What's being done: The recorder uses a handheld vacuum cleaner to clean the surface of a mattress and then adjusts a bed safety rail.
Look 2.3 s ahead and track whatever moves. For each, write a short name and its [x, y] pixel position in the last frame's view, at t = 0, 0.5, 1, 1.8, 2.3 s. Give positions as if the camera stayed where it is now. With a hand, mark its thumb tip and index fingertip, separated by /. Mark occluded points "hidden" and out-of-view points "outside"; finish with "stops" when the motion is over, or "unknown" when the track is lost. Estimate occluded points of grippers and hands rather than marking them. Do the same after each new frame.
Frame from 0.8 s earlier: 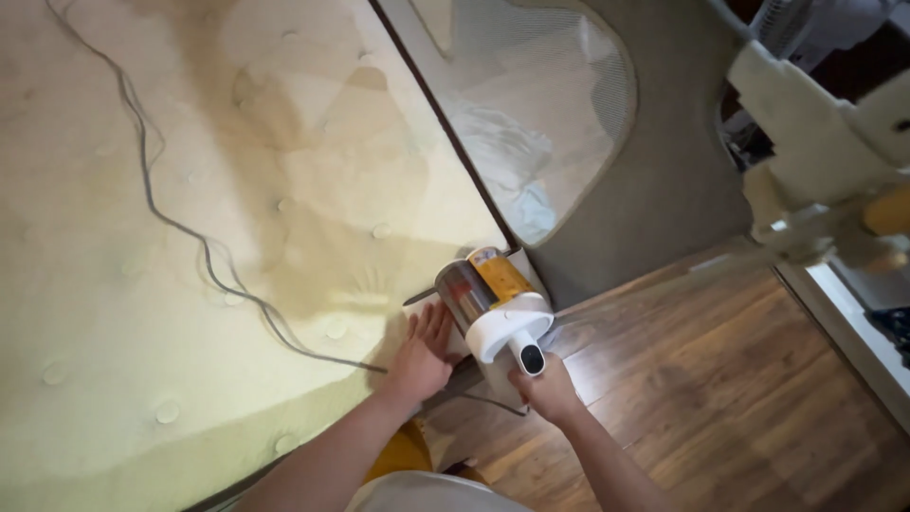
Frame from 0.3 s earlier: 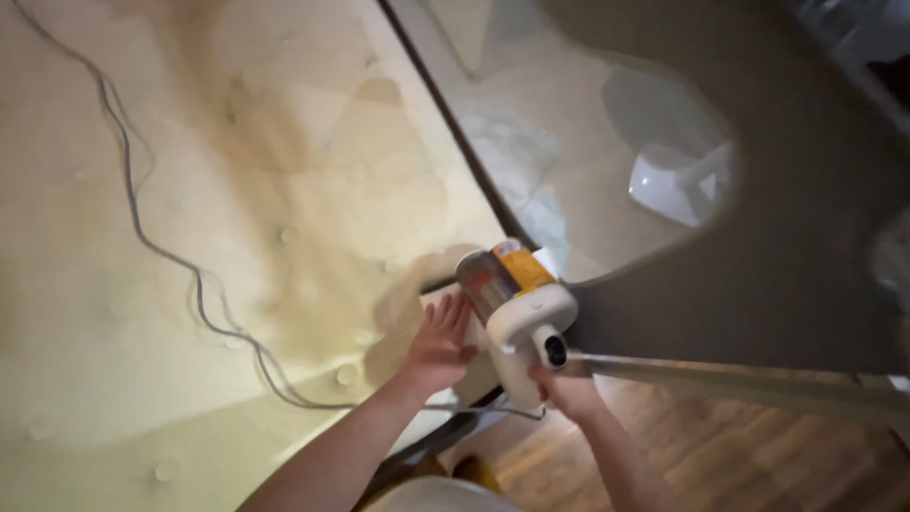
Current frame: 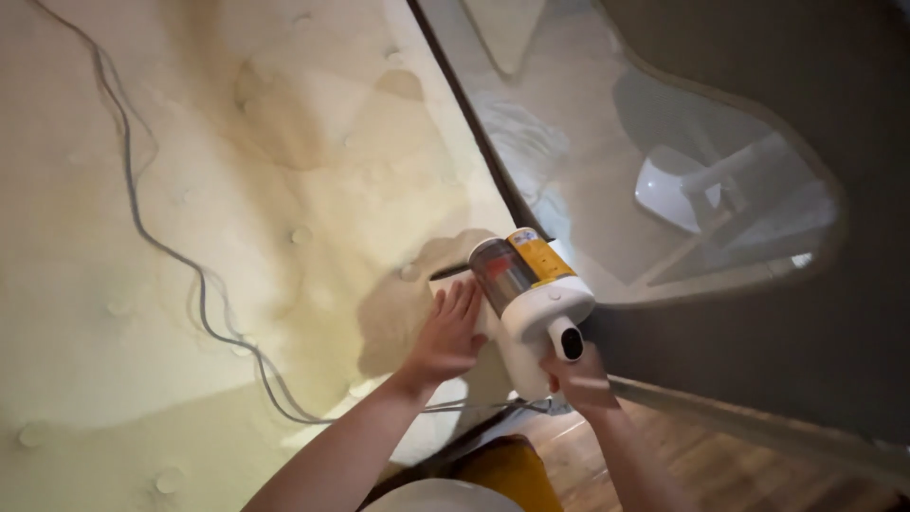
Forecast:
white handheld mattress vacuum cleaner: [532, 297] [513, 234] [495, 154] [473, 52] [455, 9]
left hand: [483, 340]/[476, 285] [468, 278]/[464, 226] [457, 204]/[451, 152] [441, 110]/[431, 62] [431, 70]/[417, 25]
right hand: [543, 361]/[547, 369] [527, 294]/[530, 305] [508, 201]/[510, 210] [485, 93]/[489, 99] [468, 44]/[472, 49]

